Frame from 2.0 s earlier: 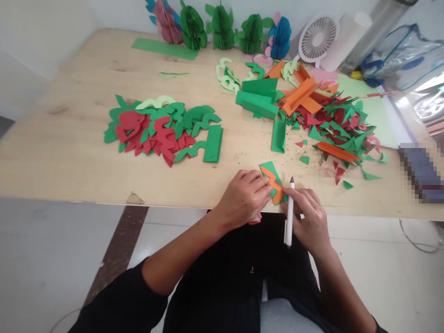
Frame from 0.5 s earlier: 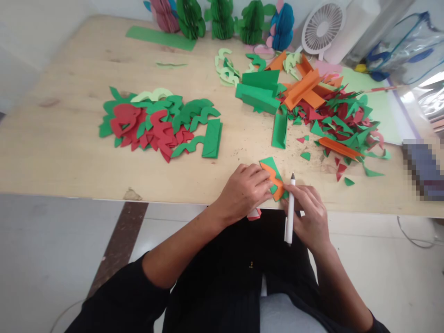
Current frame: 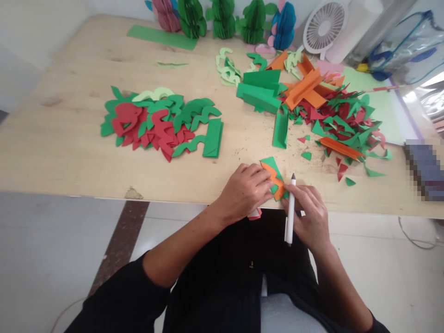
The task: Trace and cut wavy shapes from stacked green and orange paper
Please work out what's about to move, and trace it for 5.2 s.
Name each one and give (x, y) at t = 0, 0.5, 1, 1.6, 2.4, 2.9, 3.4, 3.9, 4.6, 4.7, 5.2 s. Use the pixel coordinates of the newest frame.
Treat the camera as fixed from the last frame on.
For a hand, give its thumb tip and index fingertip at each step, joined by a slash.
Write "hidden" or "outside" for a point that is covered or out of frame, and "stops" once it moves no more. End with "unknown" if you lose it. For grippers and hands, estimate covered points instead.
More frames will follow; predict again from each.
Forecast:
white pen: (291, 209) (290, 209) (287, 208) (287, 208) (289, 207) (289, 207) (288, 208) (289, 208) (288, 202) (287, 200) (285, 199)
left hand: (274, 191)/(271, 187) (273, 191)/(271, 187) (271, 192)/(272, 188) (271, 200)/(272, 199) (270, 199)/(270, 199) (270, 198)/(269, 200) (268, 204)/(274, 199) stops
right hand: (287, 199)/(282, 187) (285, 198)/(282, 187) (287, 198)/(280, 186) (288, 199)/(281, 186) (288, 198)/(282, 185) (288, 198)/(283, 186) (288, 197)/(283, 186) (288, 198)/(284, 187) (287, 192)/(281, 179) (287, 191)/(279, 177) (286, 190)/(277, 178)

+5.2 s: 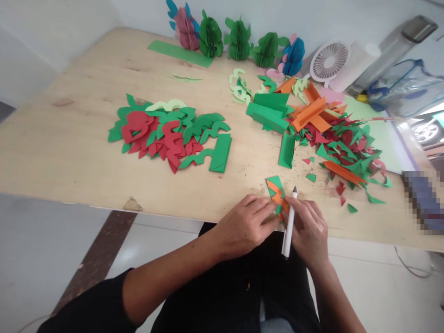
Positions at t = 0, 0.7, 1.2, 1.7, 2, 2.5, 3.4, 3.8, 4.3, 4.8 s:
white pen: (290, 222) (289, 223) (290, 223) (289, 223) (289, 224) (290, 223) (284, 214) (283, 211) (307, 221) (295, 222)
folded green paper: (277, 191) (276, 192) (277, 192) (276, 192) (276, 191) (276, 192) (272, 185) (271, 185) (278, 194) (276, 191)
right hand: (291, 212)/(283, 199) (289, 211)/(282, 199) (291, 211)/(283, 200) (292, 212)/(283, 200) (291, 212)/(282, 200) (291, 212)/(283, 201) (280, 202)/(269, 189) (279, 202)/(266, 186) (292, 206)/(284, 198) (286, 210)/(276, 197)

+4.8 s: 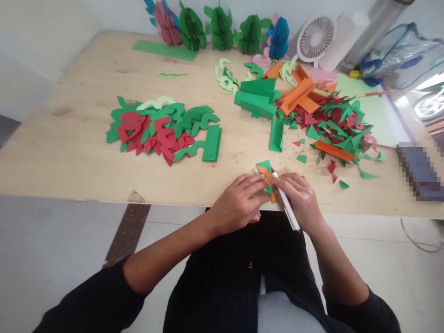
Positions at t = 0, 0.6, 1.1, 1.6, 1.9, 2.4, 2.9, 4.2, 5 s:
left hand: (261, 202)/(271, 198) (263, 198)/(268, 193) (272, 197)/(270, 197) (273, 197)/(268, 198) (275, 202)/(267, 201) (273, 204)/(264, 204) (264, 209)/(269, 201) (260, 194)/(265, 184) (258, 194)/(263, 185)

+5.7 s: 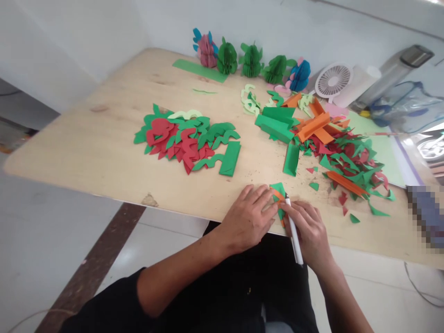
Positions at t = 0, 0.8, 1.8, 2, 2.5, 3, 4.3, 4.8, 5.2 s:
white pen: (293, 229) (294, 229) (327, 211) (314, 197) (304, 188) (303, 188) (308, 193) (317, 203) (319, 206)
right hand: (288, 219)/(279, 202) (287, 218)/(280, 200) (299, 200)/(292, 192) (286, 190)/(283, 187) (277, 183)/(278, 185) (276, 184)/(277, 186) (280, 189)/(280, 190) (288, 196)/(286, 198) (290, 199)/(288, 199)

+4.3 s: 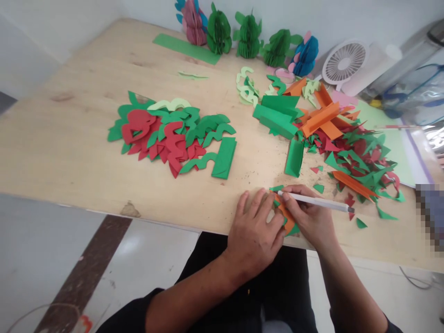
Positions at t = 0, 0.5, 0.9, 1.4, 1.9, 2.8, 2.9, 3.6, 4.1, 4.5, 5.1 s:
white pen: (314, 201) (325, 212) (327, 215) (329, 221) (329, 226) (336, 232) (336, 233) (338, 246) (334, 258) (331, 267) (328, 276)
right hand: (283, 195)/(281, 195) (291, 202)/(289, 203) (294, 206)/(291, 205) (296, 210)/(294, 210) (297, 214)/(293, 216) (302, 220)/(299, 219) (303, 220)/(300, 220) (306, 227)/(303, 228) (307, 235)/(302, 235) (305, 239)/(300, 241) (303, 245)/(297, 246)

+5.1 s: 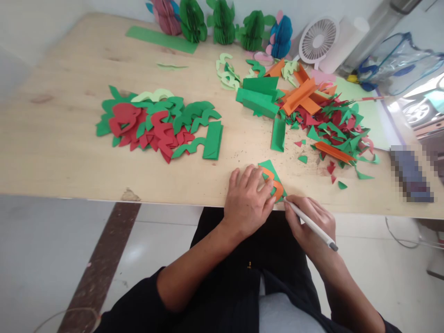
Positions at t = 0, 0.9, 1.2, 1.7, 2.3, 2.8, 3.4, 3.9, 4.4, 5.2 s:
white pen: (311, 224) (304, 233) (305, 233) (315, 227) (325, 216) (324, 217) (321, 218) (320, 222) (317, 223) (324, 225)
right hand: (289, 205)/(285, 206) (282, 212)/(277, 214) (281, 212)/(277, 215) (293, 206)/(286, 195) (297, 201)/(290, 201) (295, 201)/(289, 205) (293, 202)/(288, 205) (291, 206)/(286, 208) (289, 207)/(284, 210) (296, 206)/(289, 198)

